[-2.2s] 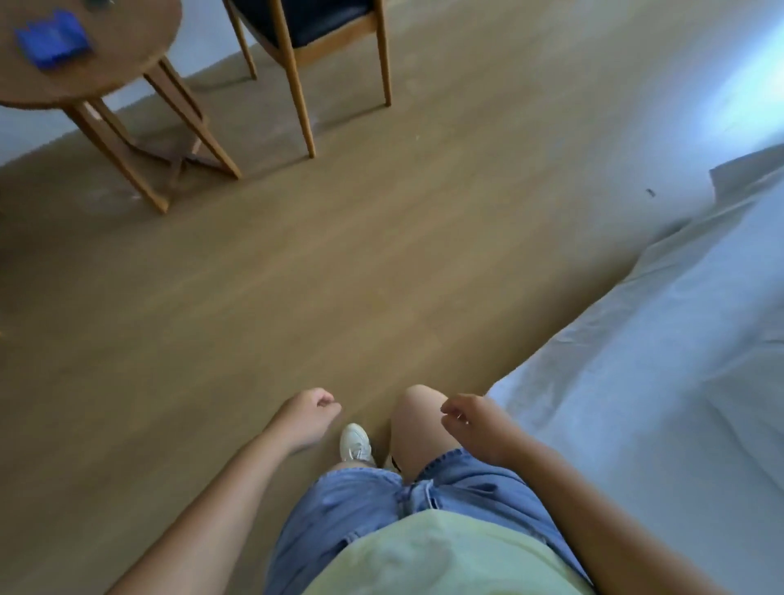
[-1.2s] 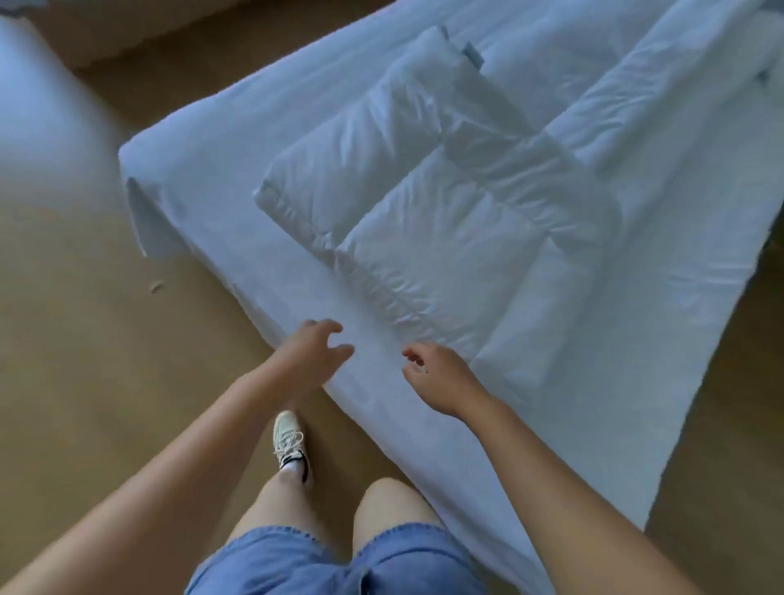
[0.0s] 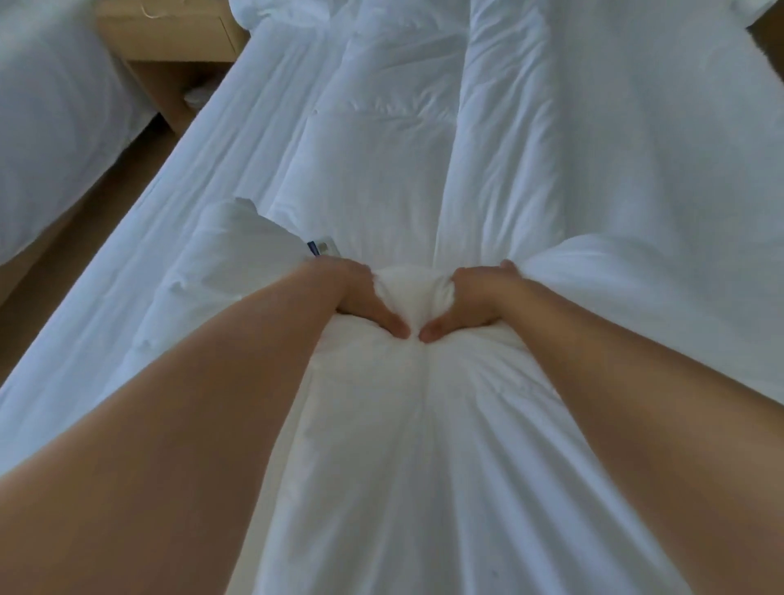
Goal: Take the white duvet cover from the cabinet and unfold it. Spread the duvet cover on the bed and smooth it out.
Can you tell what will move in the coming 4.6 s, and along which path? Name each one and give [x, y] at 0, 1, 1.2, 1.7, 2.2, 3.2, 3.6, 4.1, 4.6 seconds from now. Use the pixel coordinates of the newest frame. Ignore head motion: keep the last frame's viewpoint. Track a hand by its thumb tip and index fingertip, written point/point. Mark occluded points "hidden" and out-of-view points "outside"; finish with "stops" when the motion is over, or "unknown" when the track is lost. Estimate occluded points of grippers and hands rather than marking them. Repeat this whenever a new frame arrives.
white quilted duvet: [423, 294] outside outside outside outside [155, 505] outside outside hidden

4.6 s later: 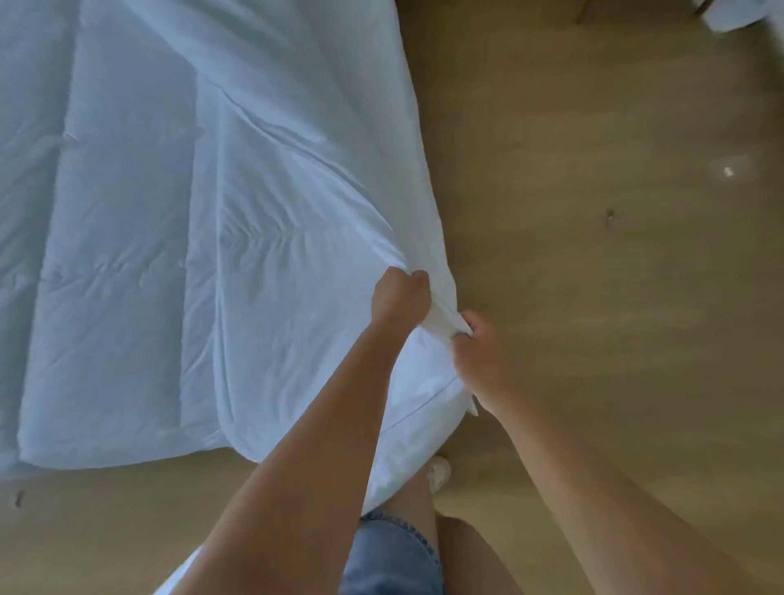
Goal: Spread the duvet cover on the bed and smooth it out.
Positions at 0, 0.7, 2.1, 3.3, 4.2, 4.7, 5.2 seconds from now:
white quilted duvet: [220, 245] [325, 224] [235, 101] [298, 11] [261, 29] outside [241, 111]
left hand: [412, 274]/[414, 287] [584, 312]/[570, 316] [316, 33]/[289, 57] outside outside outside outside
right hand: [461, 343]/[447, 341] [652, 282]/[641, 285] outside outside outside outside outside/[297, 7]

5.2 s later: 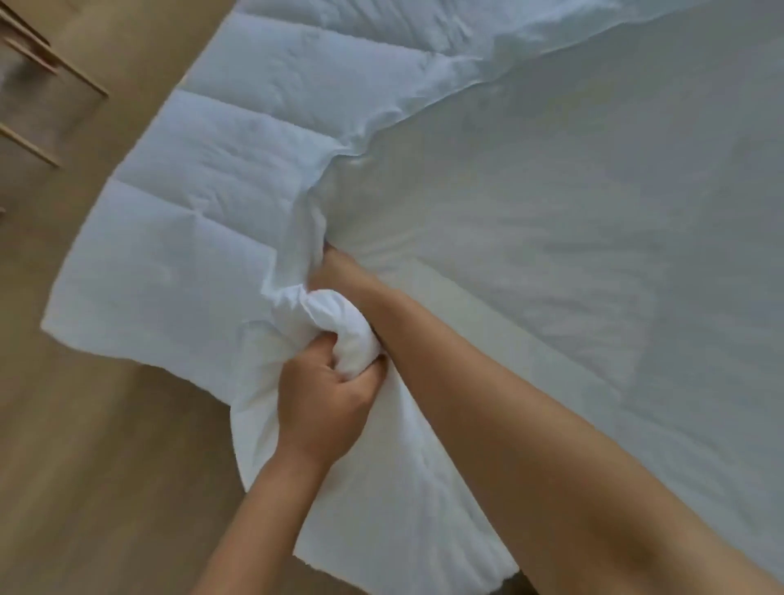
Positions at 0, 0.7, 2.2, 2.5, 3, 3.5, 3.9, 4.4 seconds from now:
white quilted duvet: [453, 233] outside outside hidden hidden hidden hidden hidden
left hand: [387, 354]/[379, 350] outside outside outside outside outside outside unknown
right hand: [314, 265]/[331, 249] outside outside outside outside outside unknown

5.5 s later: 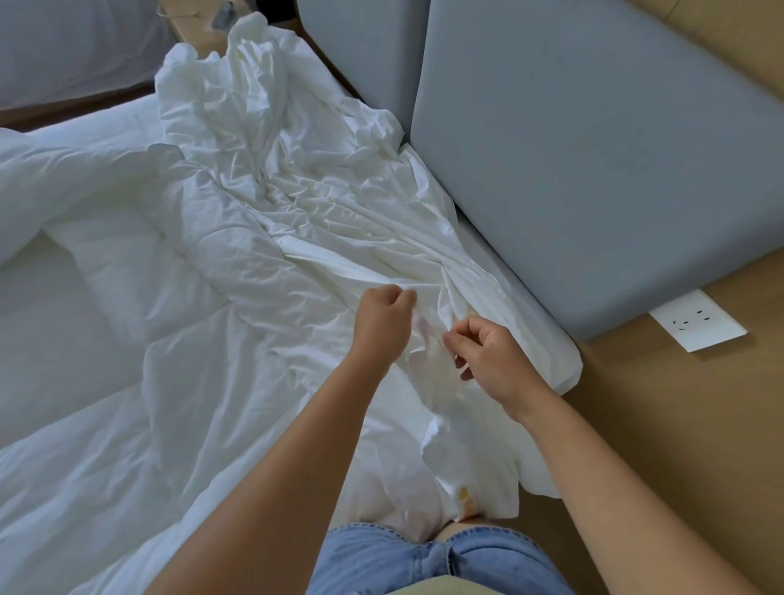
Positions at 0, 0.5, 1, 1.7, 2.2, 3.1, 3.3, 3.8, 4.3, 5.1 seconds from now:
white duvet cover: [349, 221] [342, 226] [344, 232] [361, 234] [379, 239] [403, 216] [388, 245] [387, 246] [388, 247] [398, 251]
left hand: [406, 292]/[404, 310] [417, 316]/[439, 303] [411, 379]/[426, 356] [453, 310]/[476, 370] [444, 292]/[479, 335] [513, 240]/[536, 263] [484, 350]/[480, 386] [486, 382]/[482, 411] [498, 375]/[454, 378] [459, 341]/[474, 358]
right hand: [441, 332]/[446, 346] [421, 312]/[435, 337] [424, 314]/[429, 330] [429, 356]/[435, 362] [471, 369]/[463, 372] [554, 261]/[538, 247] [478, 378]/[463, 368] [460, 412]/[456, 419] [473, 401]/[474, 410] [472, 394]/[467, 374]

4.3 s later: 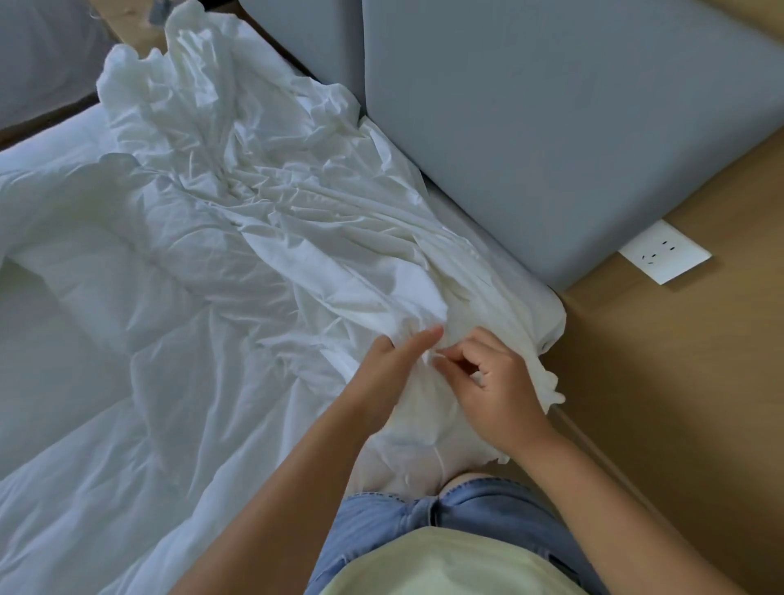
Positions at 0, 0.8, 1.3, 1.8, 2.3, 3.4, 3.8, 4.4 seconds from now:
white duvet cover: [331, 221] [340, 223] [344, 228] [351, 223] [355, 230] [357, 225] [359, 224] [352, 229]
left hand: [451, 330]/[423, 342] [419, 304]/[435, 319] [428, 322]/[448, 333] [460, 263]/[491, 296] [446, 312]/[449, 320] [434, 273]/[478, 348] [439, 332]/[445, 334] [446, 327]/[457, 347]
right hand: [435, 360]/[436, 368] [429, 352]/[422, 334] [447, 327]/[438, 333] [465, 303]/[458, 311] [440, 338]/[442, 346] [432, 326]/[425, 336] [420, 334]/[413, 339] [455, 325]/[450, 333]

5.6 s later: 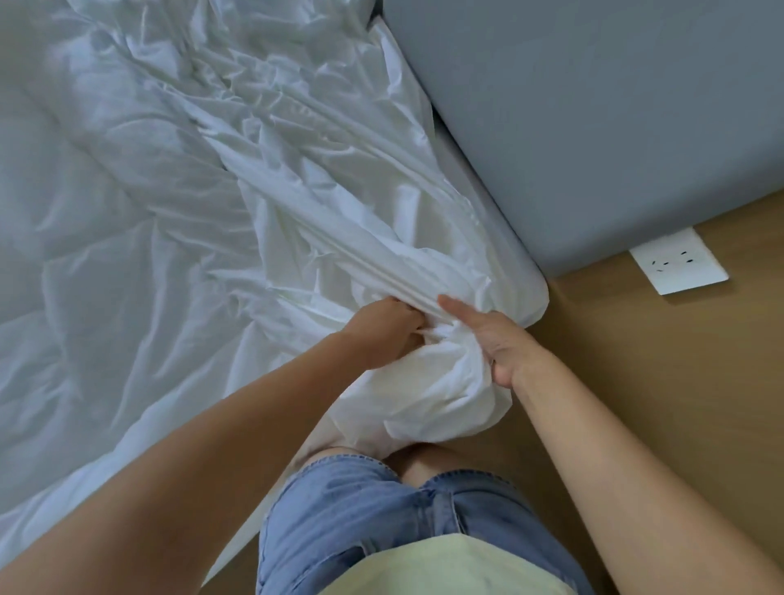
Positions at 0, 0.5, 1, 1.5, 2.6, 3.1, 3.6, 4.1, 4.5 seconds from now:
white duvet cover: [343, 196] [332, 191] [312, 170] [305, 127] [355, 140] [363, 150] [363, 156] [354, 165] [356, 163]
left hand: [424, 330]/[422, 319] [331, 328]/[309, 338] [394, 364]/[393, 343] [462, 246]/[473, 276] [494, 269]/[512, 318] [504, 299]/[496, 342] [448, 303]/[450, 322] [444, 271]/[447, 314] [440, 253]/[464, 315]
right hand: [426, 311]/[427, 320] [449, 277]/[455, 264] [420, 273]/[423, 258] [395, 294]/[407, 247] [517, 292]/[502, 301] [492, 320]/[492, 358] [423, 342]/[411, 354] [418, 314]/[403, 319] [448, 307]/[443, 329]

